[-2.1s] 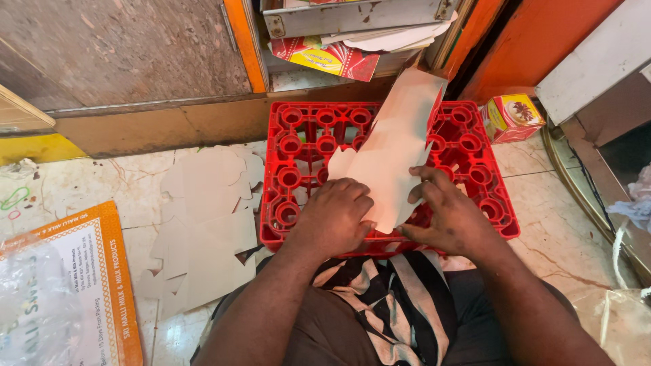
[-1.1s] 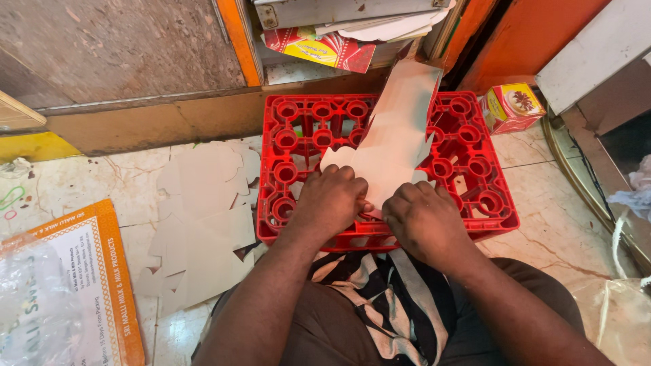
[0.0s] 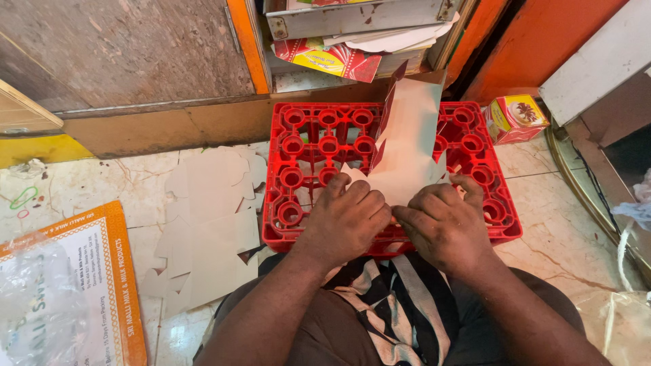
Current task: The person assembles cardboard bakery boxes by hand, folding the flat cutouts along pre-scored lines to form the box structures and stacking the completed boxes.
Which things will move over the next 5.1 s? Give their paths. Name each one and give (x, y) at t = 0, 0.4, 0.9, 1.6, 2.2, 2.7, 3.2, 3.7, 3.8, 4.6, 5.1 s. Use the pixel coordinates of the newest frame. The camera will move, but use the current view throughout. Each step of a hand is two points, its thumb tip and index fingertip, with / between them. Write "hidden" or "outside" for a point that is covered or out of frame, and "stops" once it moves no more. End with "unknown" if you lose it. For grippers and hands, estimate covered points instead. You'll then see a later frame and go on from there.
red and yellow cardboard bakery box: (407, 147) (439, 138) (432, 56) (445, 157) (433, 177) (479, 164) (471, 172) (444, 159) (456, 148) (506, 149) (416, 148)
left hand: (384, 209)/(380, 210) (414, 220)/(397, 169) (412, 131)/(378, 70) (486, 223)/(422, 109) (451, 204)/(429, 123) (425, 226)/(409, 180) (411, 219)/(397, 176) (411, 188)/(409, 161) (404, 190)/(418, 161) (474, 254)/(450, 148) (437, 204)/(429, 176)
right hand: (403, 218)/(402, 211) (467, 186)/(474, 174) (485, 159)/(504, 106) (429, 95)/(442, 65) (454, 137)/(468, 131) (528, 115)/(522, 108) (541, 120)/(536, 123) (477, 171)/(479, 128) (484, 172)/(494, 126) (578, 129)/(580, 123) (534, 174)/(472, 135)

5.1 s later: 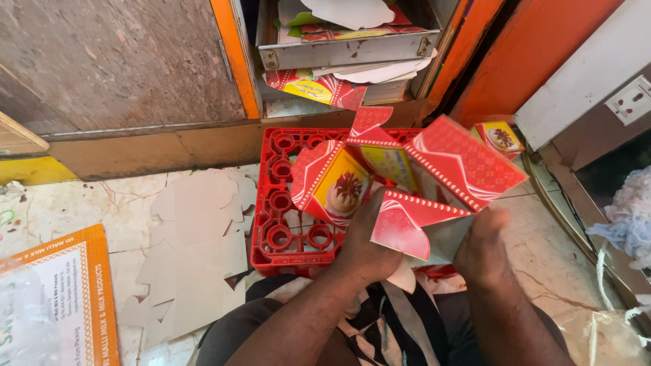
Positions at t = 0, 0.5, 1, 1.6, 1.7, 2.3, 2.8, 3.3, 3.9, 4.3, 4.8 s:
red and yellow cardboard bakery box: (397, 178) (365, 180) (387, 166) (381, 178) (380, 178) (379, 169) (378, 176) (385, 203) (374, 217) (376, 233) (381, 250)
left hand: (417, 230)/(409, 204) (390, 209)/(378, 180) (376, 181)/(352, 147) (349, 163)/(332, 136) (363, 172)/(346, 139) (395, 196)/(381, 168) (405, 221)/(396, 193) (403, 254)/(384, 200) (355, 202)/(343, 168) (350, 181)/(339, 176) (386, 207)/(386, 203)
right hand: (502, 204)/(447, 166) (432, 194)/(441, 190) (461, 176)/(454, 176) (446, 190)/(436, 180) (454, 181)/(444, 177) (432, 189)/(431, 183) (423, 202)/(428, 201) (433, 177)/(436, 171) (422, 195)/(425, 188) (424, 207)/(426, 194) (421, 217)/(411, 211)

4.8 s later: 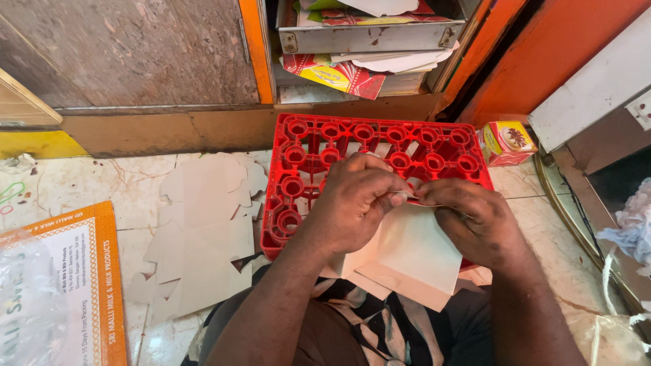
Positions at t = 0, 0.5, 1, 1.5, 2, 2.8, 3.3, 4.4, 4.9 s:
red and yellow cardboard bakery box: (397, 242) (397, 250) (338, 152) (349, 142) (428, 136) (464, 131) (461, 138) (447, 171) (387, 138)
left hand: (405, 199)/(405, 194) (409, 210)/(406, 204) (447, 207)/(434, 174) (427, 192)/(400, 162) (416, 206)/(412, 171) (400, 187)/(393, 173) (398, 193)/(391, 181) (397, 218)/(381, 161) (384, 185)/(360, 140)
right hand: (439, 211)/(429, 203) (437, 212)/(431, 205) (430, 196)/(451, 177) (422, 213)/(418, 188) (427, 190)/(427, 164) (466, 168)/(473, 157) (431, 184)/(449, 161) (486, 199)/(456, 172) (492, 174)/(491, 159)

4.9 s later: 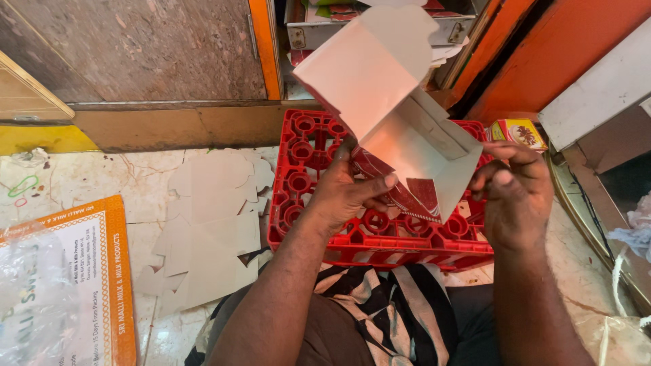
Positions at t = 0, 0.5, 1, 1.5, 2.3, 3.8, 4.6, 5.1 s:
red and yellow cardboard bakery box: (397, 132) (397, 128) (396, 123) (379, 128) (410, 128) (413, 144) (442, 174) (438, 169)
left hand: (393, 179)/(368, 134) (393, 177)/(359, 130) (392, 180)/(357, 130) (367, 165)/(352, 145) (404, 186)/(374, 140) (408, 182)/(380, 165) (409, 183)/(399, 174) (398, 169)/(392, 162)
right hand: (503, 170)/(502, 156) (419, 196)/(428, 188) (424, 192)/(430, 191) (421, 205)/(422, 196) (422, 190)/(437, 175) (439, 179)/(453, 160) (482, 187)/(475, 140) (493, 182)/(481, 136)

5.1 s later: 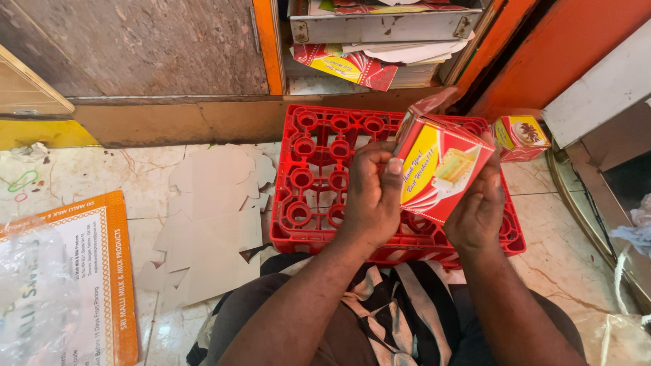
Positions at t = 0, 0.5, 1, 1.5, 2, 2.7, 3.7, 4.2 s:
red and yellow cardboard bakery box: (439, 166) (455, 162) (413, 198) (420, 198) (417, 162) (400, 173) (500, 110) (497, 119)
left hand: (400, 166)/(394, 159) (431, 191)/(426, 173) (405, 183)/(389, 145) (401, 171)/(389, 141) (418, 192)/(395, 150) (402, 209)/(397, 177) (341, 249)/(323, 208) (328, 214)/(315, 193)
right hand: (496, 178)/(483, 133) (486, 183)/(463, 141) (437, 253)/(446, 189) (449, 255)/(455, 182) (466, 177)/(445, 150) (413, 210)/(406, 164) (475, 132)/(524, 115) (493, 128)/(512, 121)

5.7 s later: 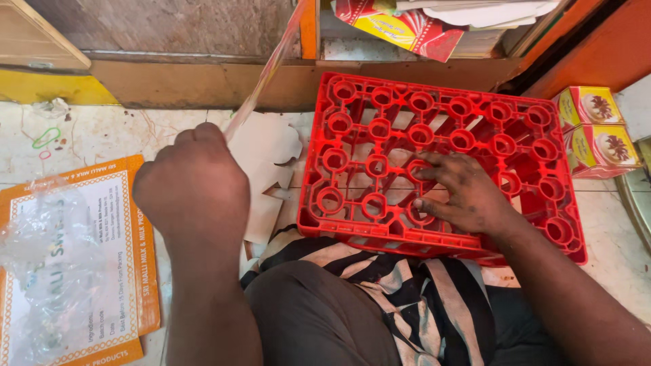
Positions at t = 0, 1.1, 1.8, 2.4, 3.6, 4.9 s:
flat cardboard box cutout: (259, 86) (474, 131) (470, 170) (467, 169) (509, 171) (529, 174)
left hand: (210, 154)/(210, 157) (445, 208)/(449, 172) (413, 202)/(397, 160) (391, 193)/(370, 152) (423, 205)/(420, 195) (418, 197)/(418, 183)
right hand: (418, 205)/(419, 176) (583, 208)/(649, 156) (445, 203)/(454, 158) (453, 196)/(459, 156) (415, 203)/(419, 179) (423, 208)/(429, 195)

